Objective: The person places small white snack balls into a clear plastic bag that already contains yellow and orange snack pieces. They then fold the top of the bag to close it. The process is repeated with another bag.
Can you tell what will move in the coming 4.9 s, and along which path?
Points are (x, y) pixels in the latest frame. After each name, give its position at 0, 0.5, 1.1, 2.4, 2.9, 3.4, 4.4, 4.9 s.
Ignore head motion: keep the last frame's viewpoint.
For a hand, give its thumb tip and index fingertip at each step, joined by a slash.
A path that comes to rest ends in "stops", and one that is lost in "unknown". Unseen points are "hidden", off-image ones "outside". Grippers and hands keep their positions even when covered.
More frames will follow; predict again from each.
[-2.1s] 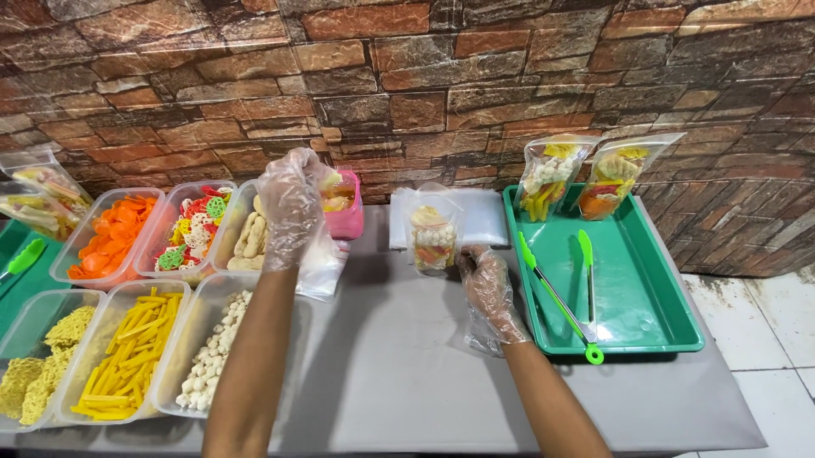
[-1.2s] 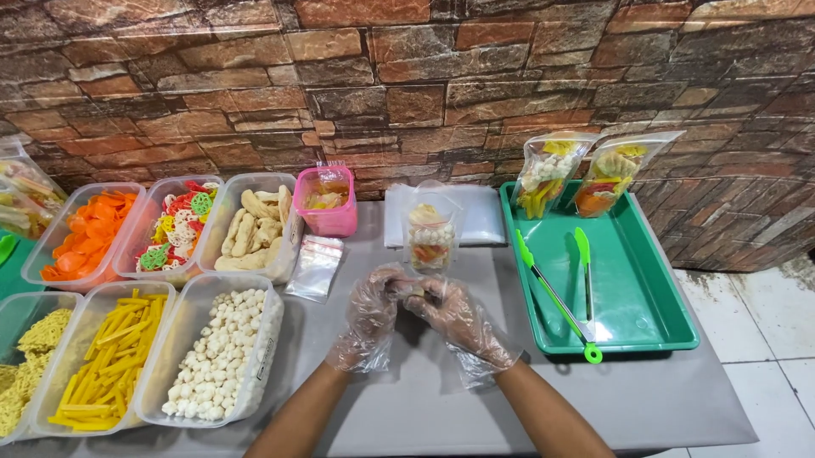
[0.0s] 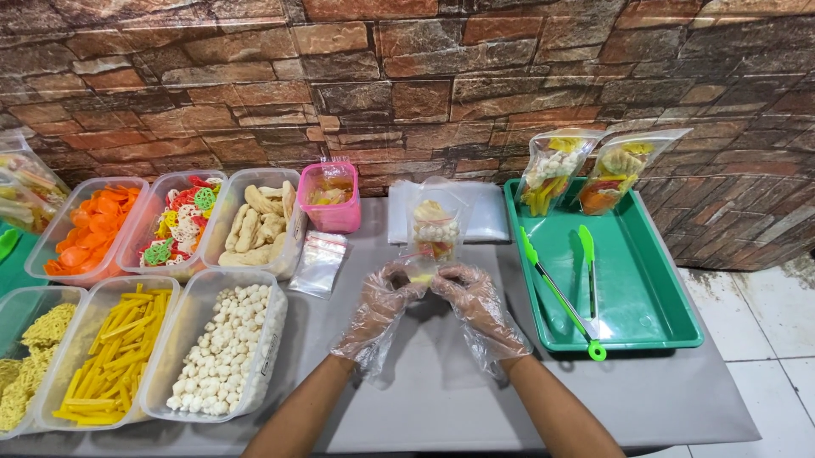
small yellow seasoning sachet: (420, 274) (421, 277) (427, 281) (428, 285) (430, 284) (430, 286) stops
left hand: (440, 287)/(427, 271) (442, 290)/(429, 265) (442, 294)/(432, 273) (409, 274)/(395, 279) (407, 276)/(406, 282) (401, 272)/(408, 266) (422, 280)/(403, 271) (424, 285)/(421, 280)

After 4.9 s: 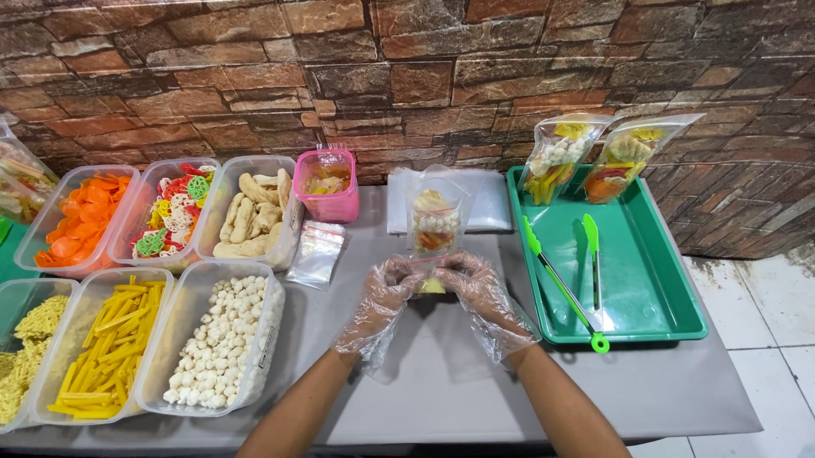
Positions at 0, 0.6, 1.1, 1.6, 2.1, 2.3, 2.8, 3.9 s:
small yellow seasoning sachet: (432, 282) (431, 284) (434, 281) (423, 268) (428, 269) (428, 269) hidden (424, 271)
left hand: (424, 276)/(421, 271) (424, 279)/(426, 255) (439, 290)/(433, 261) (427, 271)/(418, 251) (422, 277)/(424, 266) (424, 273)/(426, 263) (435, 273)/(437, 263) (420, 268)/(423, 265)
right hand: (434, 270)/(438, 262) (438, 277)/(440, 274) (441, 276)/(439, 273) (439, 279)/(439, 272) (413, 273)/(419, 264) (408, 272)/(414, 264) (413, 270)/(419, 268) (432, 273)/(433, 264)

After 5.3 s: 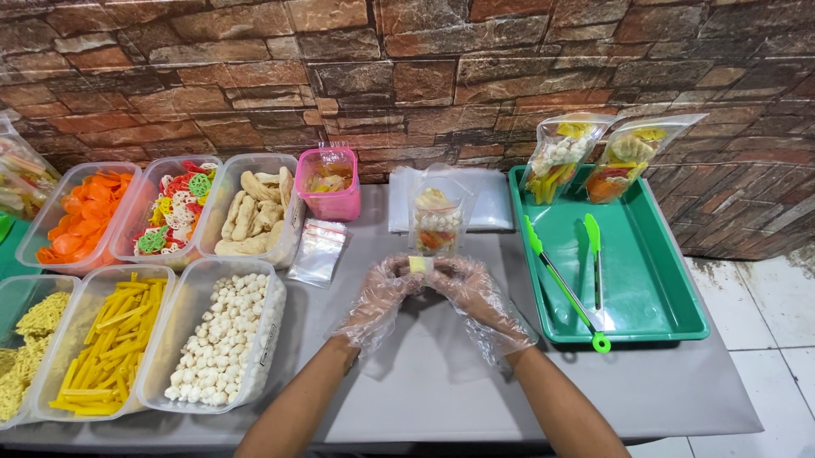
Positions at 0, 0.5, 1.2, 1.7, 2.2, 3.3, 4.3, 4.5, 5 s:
clear pouch of mixed snacks: (437, 218) (437, 218) (430, 213) (412, 228) (423, 232) stops
small yellow seasoning sachet: (419, 265) (426, 266) (440, 257) (450, 257) (457, 201) (443, 220) hidden hidden hidden
left hand: (434, 278)/(428, 261) (437, 270)/(426, 266) (452, 251)/(398, 212) (440, 254)/(380, 207) (437, 261)/(393, 204) (448, 262)/(403, 211) (445, 261)/(395, 207) stops
right hand: (427, 276)/(427, 263) (425, 269)/(429, 263) (444, 261)/(445, 255) (453, 259)/(456, 253) (464, 203)/(471, 196) (454, 230)/(463, 216) (455, 211)/(447, 211) (441, 218)/(441, 221) (455, 212)/(447, 216)

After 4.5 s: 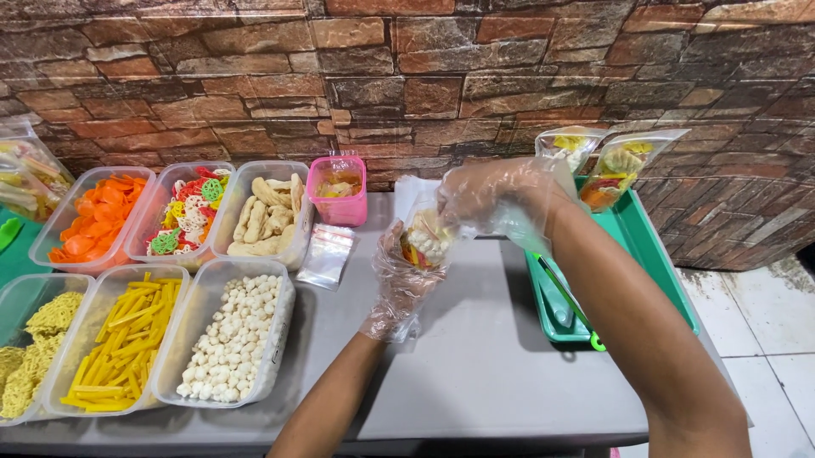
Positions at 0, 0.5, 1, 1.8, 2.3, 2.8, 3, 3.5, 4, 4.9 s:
clear pouch of mixed snacks: (425, 237) (426, 236) (426, 237) (421, 234) (431, 231) (443, 228) (442, 227) (444, 234) stops
small red-brown seasoning sachet: hidden hidden hidden hidden hidden hidden hidden hidden (341, 188) (342, 160)
left hand: (444, 266)/(395, 216) (444, 265)/(399, 216) (448, 260)/(397, 228) (447, 258)/(385, 216) (402, 244)/(398, 223) (412, 254)/(406, 241) (415, 258)/(413, 245) (374, 218)/(375, 219) (343, 169)/(315, 159) (327, 155)/(323, 156)
right hand: (442, 227)/(441, 230) (457, 220)/(448, 224) (452, 221)/(457, 221) (443, 185)/(451, 201) (435, 260)/(437, 242) (465, 247)/(461, 238) (461, 251)/(459, 243) stops

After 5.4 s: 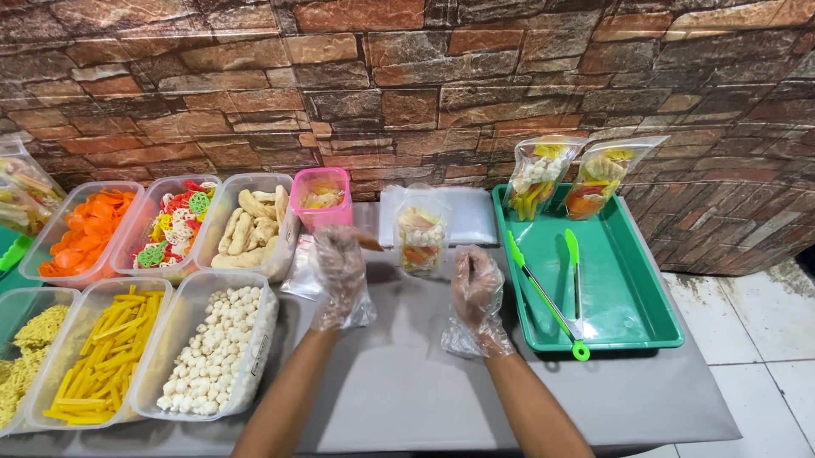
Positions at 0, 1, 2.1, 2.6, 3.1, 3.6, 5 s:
small red-brown seasoning sachet: (367, 242) (420, 282) (413, 292) (409, 297) (406, 299) (413, 289) (415, 297)
left hand: (343, 217)/(349, 234) (415, 281)/(413, 285) (415, 280)/(415, 283) (418, 287)/(417, 285) (416, 277)/(424, 280) (432, 299)/(424, 275) (428, 278)/(425, 278)
right hand: (464, 251)/(460, 253) (409, 291)/(415, 277) (406, 298)/(412, 289) (407, 303)/(405, 289) (412, 293)/(411, 289) (414, 280)/(413, 283) (411, 286)/(414, 280)

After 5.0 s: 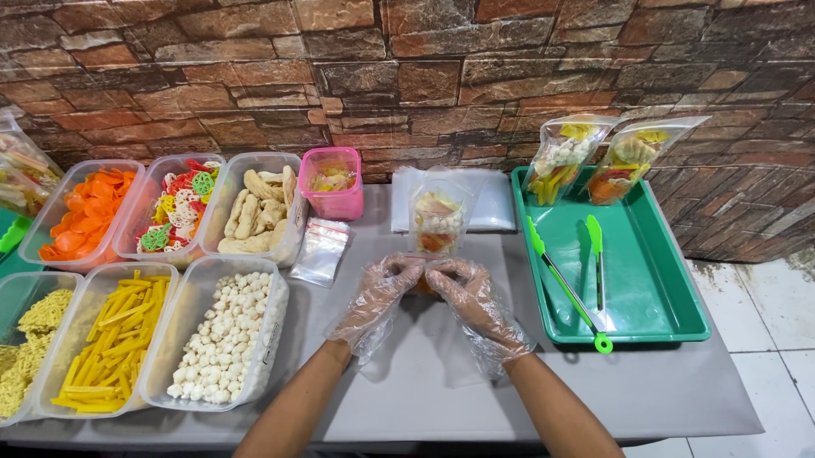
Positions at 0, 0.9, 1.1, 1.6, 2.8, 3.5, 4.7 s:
small red-brown seasoning sachet: (423, 281) (424, 286) (426, 285) (430, 261) (424, 266) (427, 271) (421, 264)
left hand: (437, 263)/(434, 262) (419, 272)/(421, 272) (422, 269)/(419, 270) (431, 276)/(429, 261) (426, 261)/(433, 259) (438, 264)/(436, 257) (441, 275)/(427, 256)
right hand: (419, 270)/(422, 264) (433, 277)/(433, 273) (436, 278)/(435, 275) (444, 270)/(439, 257) (434, 267)/(431, 260) (421, 270)/(419, 263) (423, 273)/(421, 263)

